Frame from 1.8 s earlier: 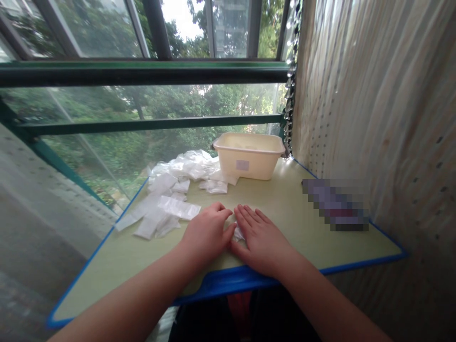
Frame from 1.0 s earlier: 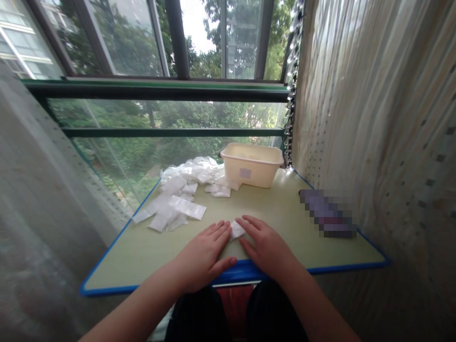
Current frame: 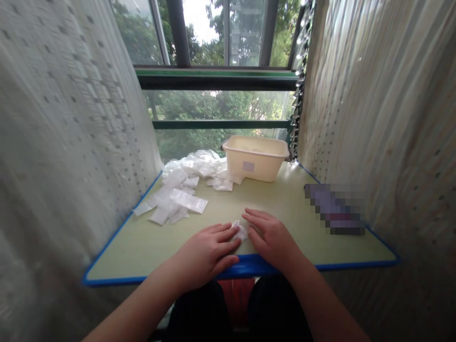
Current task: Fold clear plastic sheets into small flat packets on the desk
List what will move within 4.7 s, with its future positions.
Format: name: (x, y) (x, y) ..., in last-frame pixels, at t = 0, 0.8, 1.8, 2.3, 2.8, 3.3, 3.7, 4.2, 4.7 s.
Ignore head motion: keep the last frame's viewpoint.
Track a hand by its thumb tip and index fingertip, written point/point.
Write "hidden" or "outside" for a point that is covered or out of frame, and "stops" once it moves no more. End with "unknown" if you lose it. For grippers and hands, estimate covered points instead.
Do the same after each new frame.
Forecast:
clear plastic sheet: (240, 231) (235, 242) (237, 241) (235, 237) (228, 228) (227, 226) (228, 211) (236, 197) (240, 202)
left hand: (237, 261)/(246, 242) (236, 271)/(246, 241) (240, 285)/(242, 230) (230, 256)/(235, 224) (221, 226)/(218, 220) (226, 232)/(225, 220) (227, 204)/(227, 207) (239, 203)/(238, 203) (239, 203)/(238, 203)
right hand: (246, 229)/(237, 218) (229, 254)/(232, 219) (226, 263)/(233, 219) (241, 236)/(233, 222) (244, 232)/(237, 225) (235, 229)/(230, 214) (233, 208)/(229, 201) (236, 191)/(236, 191) (240, 189)/(242, 189)

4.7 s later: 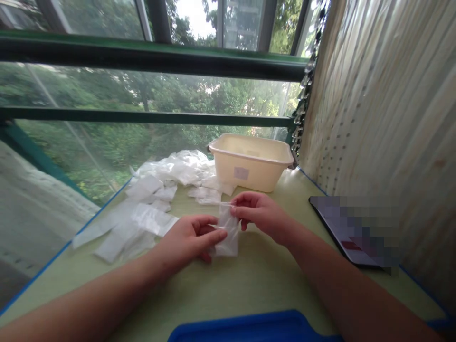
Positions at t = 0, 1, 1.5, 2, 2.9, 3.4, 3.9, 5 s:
clear plastic sheet: (227, 230) (227, 248) (230, 245) (230, 248) (231, 250) (237, 254) (234, 249) (209, 201)
left hand: (226, 232)/(226, 229) (223, 235)/(221, 229) (223, 231)/(227, 223) (222, 229)/(227, 219) (222, 225)/(228, 222) (222, 227)/(230, 224) (221, 225)/(227, 221) (190, 196)/(192, 193)
right hand: (229, 212)/(231, 210) (230, 221)/(226, 223) (228, 218)/(226, 220) (229, 220)/(226, 222) (225, 234)/(219, 228) (224, 227)/(223, 227) (225, 218)/(222, 207) (209, 236)/(205, 230)

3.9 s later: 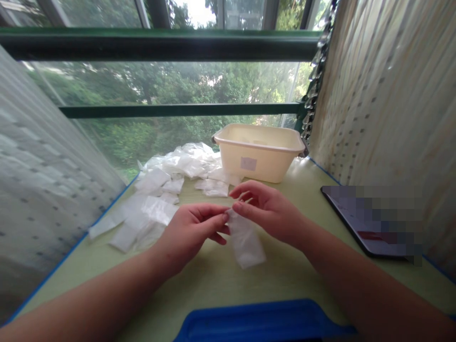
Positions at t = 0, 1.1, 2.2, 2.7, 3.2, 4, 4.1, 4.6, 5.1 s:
clear plastic sheet: (245, 238) (217, 191) (215, 193) (215, 191) (216, 189) (216, 191) (217, 193) (232, 228) (232, 231)
left hand: (231, 215)/(236, 211) (199, 186)/(200, 183) (198, 185)/(201, 183) (197, 185)/(200, 182) (197, 184)/(200, 181) (198, 186)/(201, 182) (200, 187)/(203, 184) (221, 209)/(224, 208) (224, 213)/(229, 210)
right hand: (235, 207)/(231, 197) (219, 225)/(215, 220) (224, 216)/(223, 220) (225, 205)/(229, 217) (224, 204)/(226, 213) (226, 209)/(224, 213) (227, 211)/(225, 213) (232, 217)/(235, 220) (236, 208)/(236, 209)

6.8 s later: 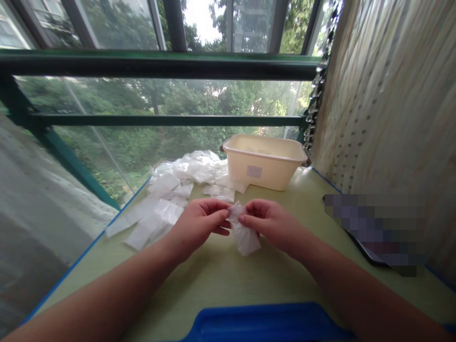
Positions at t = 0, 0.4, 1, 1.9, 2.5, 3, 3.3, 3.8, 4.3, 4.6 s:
clear plastic sheet: (244, 230) (244, 232) (245, 235) (238, 216) (237, 213) (238, 223) (237, 234) (236, 229) stops
left hand: (234, 212)/(238, 209) (233, 215)/(236, 201) (237, 221)/(237, 218) (229, 204)/(227, 204) (228, 204)/(229, 202) (233, 220)/(233, 216) (234, 225)/(236, 221) (236, 227)/(241, 221) (242, 228)/(243, 222) (239, 228)/(244, 221)
right hand: (239, 217)/(242, 220) (240, 217)/(240, 221) (240, 219)/(240, 223) (242, 219)/(238, 222) (244, 220)/(239, 222) (248, 230)/(234, 222) (244, 241)/(234, 236) (234, 227)/(242, 226) (235, 223)/(238, 217) (237, 225)/(238, 228)

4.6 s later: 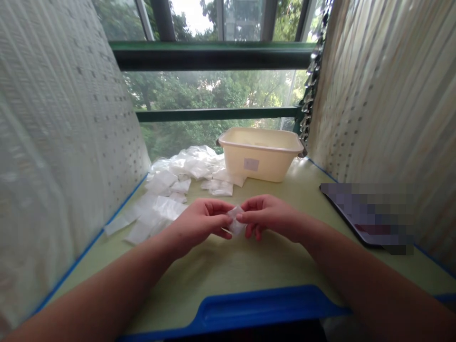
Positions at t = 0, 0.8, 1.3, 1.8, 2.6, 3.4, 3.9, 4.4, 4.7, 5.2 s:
clear plastic sheet: (237, 221) (238, 223) (238, 217) (236, 216) (234, 213) (235, 205) (235, 211) (233, 203) (231, 190) (235, 196)
left hand: (237, 220)/(242, 213) (240, 221)/(236, 223) (241, 220)/(239, 218) (240, 226)/(241, 226) (233, 212)/(230, 220) (235, 208)/(232, 209) (236, 207)/(235, 210) (227, 193)/(225, 216) (237, 208)/(234, 212) (223, 191)/(226, 189)
right hand: (235, 217)/(237, 220) (236, 219)/(236, 216) (240, 219)/(242, 213) (225, 255)/(220, 201) (240, 218)/(235, 212) (238, 210)/(236, 215) (237, 207)/(237, 218) (242, 205)/(244, 210) (242, 207)/(237, 193) (256, 194)/(257, 196)

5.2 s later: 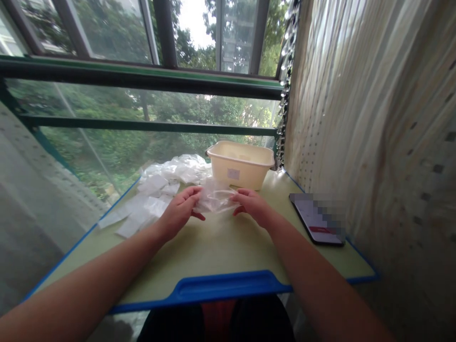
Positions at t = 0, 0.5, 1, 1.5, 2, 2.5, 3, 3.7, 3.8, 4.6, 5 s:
clear plastic sheet: (214, 199) (221, 210) (219, 217) (219, 220) (220, 216) (221, 206) (219, 204) (223, 253) (213, 246) (209, 247) (210, 243)
left hand: (204, 194)/(208, 193) (207, 199)/(208, 201) (213, 190)/(211, 194) (216, 196)/(215, 197) (212, 192)/(211, 193) (210, 195)/(214, 190) (208, 198)/(199, 197) (202, 225)/(211, 208) (201, 217)/(214, 202) (208, 212)/(206, 202) (207, 211)/(205, 202)
right hand: (231, 198)/(232, 200) (233, 203)/(237, 198) (226, 203)/(228, 194) (235, 201)/(242, 199) (237, 194)/(235, 199) (244, 192)/(227, 189) (241, 196)/(232, 187) (236, 214)/(232, 207) (240, 210)/(235, 203) (226, 215)/(224, 212) (244, 209)/(244, 202)

